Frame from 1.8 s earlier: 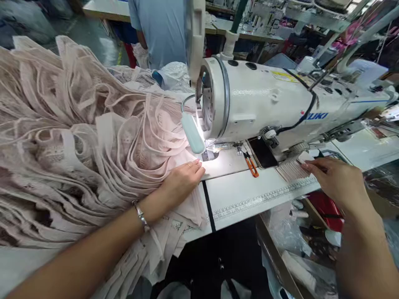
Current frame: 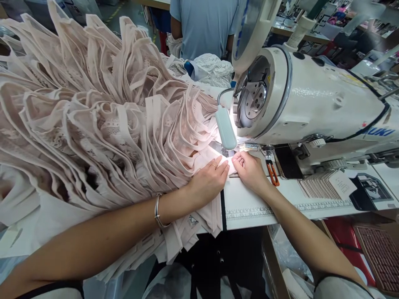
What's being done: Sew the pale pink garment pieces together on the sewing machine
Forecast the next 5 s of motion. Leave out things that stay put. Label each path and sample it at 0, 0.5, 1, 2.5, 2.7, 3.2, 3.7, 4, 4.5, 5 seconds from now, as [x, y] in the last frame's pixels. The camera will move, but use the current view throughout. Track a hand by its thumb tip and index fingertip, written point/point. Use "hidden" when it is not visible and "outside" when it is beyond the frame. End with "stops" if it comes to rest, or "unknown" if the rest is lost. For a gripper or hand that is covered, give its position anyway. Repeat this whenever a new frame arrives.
small pale pink fabric tab: [231, 165] [231, 167] [233, 169] [232, 165] [232, 164] [227, 158] [231, 159] [230, 160] stops
pale pink lace bra: [211, 213] [210, 213] [210, 213] [211, 207] [211, 206] [207, 189] [208, 192] stops
left hand: [220, 173]/[228, 166] [224, 171]/[229, 165] [227, 171]/[230, 166] [226, 164]/[229, 159] [226, 164]/[229, 158] [216, 156]/[217, 161] [223, 157]/[221, 157] [224, 162]/[221, 167] [221, 165]/[218, 170] [219, 163]/[220, 166]
right hand: [235, 160]/[235, 163] [235, 163]/[229, 165] [241, 162]/[226, 157] [241, 160]/[229, 159] [241, 160]/[229, 160] [242, 162]/[227, 161] [245, 160]/[231, 159] [245, 162]/[231, 165] [241, 166]/[229, 171] [238, 167]/[226, 168]

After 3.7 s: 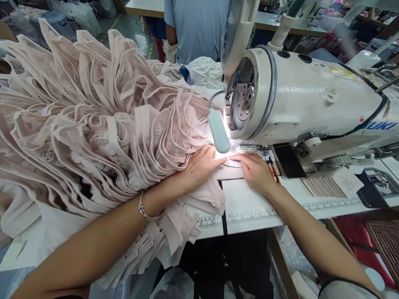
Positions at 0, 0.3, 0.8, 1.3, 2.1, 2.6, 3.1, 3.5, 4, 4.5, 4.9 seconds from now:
left hand: [221, 160]/[219, 159] [221, 164]/[220, 169] [219, 167]/[217, 172] [217, 166]/[219, 169] [218, 161]/[222, 160] [217, 151]/[217, 156] [207, 159]/[210, 162] [211, 152]/[214, 154] [211, 154]/[215, 153] stops
right hand: [243, 161]/[230, 160] [243, 163]/[230, 167] [239, 168]/[228, 173] [237, 168]/[224, 170] [238, 164]/[224, 161] [241, 163]/[226, 157] [241, 160]/[232, 155] [240, 161]/[229, 156] stops

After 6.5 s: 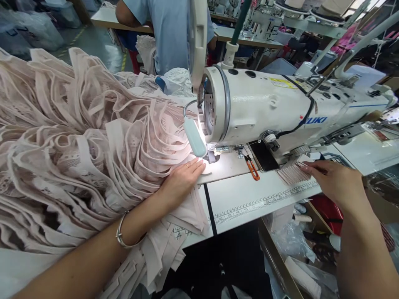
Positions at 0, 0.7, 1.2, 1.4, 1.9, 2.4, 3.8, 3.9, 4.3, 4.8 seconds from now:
small pale pink fabric tab: [304, 164] [225, 169] [215, 171] [215, 170] [215, 170] [216, 170] [215, 166] stops
pale pink lace bra: [191, 206] [199, 223] [199, 226] [200, 226] [201, 225] [202, 224] [203, 219] [203, 218] [202, 216] [202, 215]
left hand: [195, 172]/[205, 166] [200, 178]/[207, 168] [202, 177]/[208, 167] [202, 178]/[208, 168] [206, 181]/[215, 173] [207, 180]/[214, 170] [208, 174]/[212, 165] stops
right hand: [305, 161]/[305, 169] [229, 156]/[229, 153] [227, 171]/[223, 172] [227, 168]/[224, 171] [213, 161]/[216, 166] [216, 161]/[215, 166] [220, 164]/[207, 160] stops

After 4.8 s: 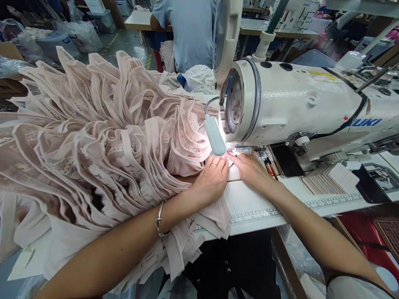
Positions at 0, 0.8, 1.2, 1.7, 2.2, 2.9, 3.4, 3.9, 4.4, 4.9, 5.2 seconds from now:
pale pink lace bra: [215, 213] [211, 198] [212, 200] [210, 201] [211, 199] [210, 194] stops
left hand: [224, 171]/[228, 163] [215, 165]/[220, 163] [221, 167]/[219, 171] [217, 170]/[219, 170] [217, 167]/[222, 169] [219, 163]/[222, 159] [217, 158]/[218, 152] [217, 160]/[218, 148] [217, 160]/[219, 151] stops
right hand: [239, 164]/[222, 157] [241, 164]/[227, 162] [242, 165]/[229, 168] [239, 169]/[227, 175] [238, 168]/[224, 171] [238, 166]/[223, 161] [241, 165]/[226, 160] [239, 163]/[230, 165] [243, 163]/[226, 158] stops

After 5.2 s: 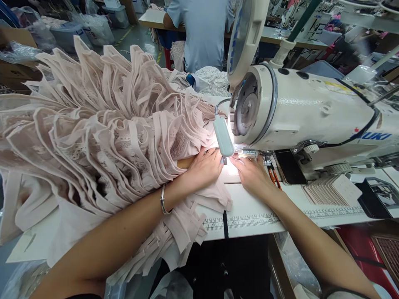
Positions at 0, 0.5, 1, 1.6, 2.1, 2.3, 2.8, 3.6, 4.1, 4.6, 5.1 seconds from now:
small pale pink fabric tab: [232, 168] [232, 166] [219, 158] hidden hidden hidden hidden hidden hidden hidden hidden
small pale pink fabric tab: hidden hidden hidden hidden [343, 183] [341, 181] [239, 180] [245, 183] [235, 173] [232, 171] [234, 175]
pale pink lace bra: [214, 194] [215, 194] [213, 189] [199, 144] hidden hidden hidden hidden hidden hidden hidden
pale pink lace bra: hidden hidden hidden [189, 214] [186, 221] [185, 218] [186, 219] [185, 223] [190, 234] [190, 232] [190, 231]
left hand: [221, 162]/[223, 154] [221, 161]/[223, 151] [215, 156]/[216, 152] [202, 186]/[214, 190] [212, 176]/[210, 182] [217, 179]/[214, 179] [213, 179]/[213, 182] [202, 174]/[211, 173] [223, 181]/[229, 175] [218, 175]/[220, 176] [220, 175]/[231, 172]
right hand: [242, 167]/[229, 159] [241, 167]/[229, 158] [244, 165]/[232, 163] [273, 176]/[270, 179] [346, 186]/[346, 196] [345, 182]/[346, 182] [246, 184]/[244, 184] [247, 178]/[247, 185] [240, 169]/[237, 172] [236, 169]/[231, 168] [236, 165]/[236, 169]

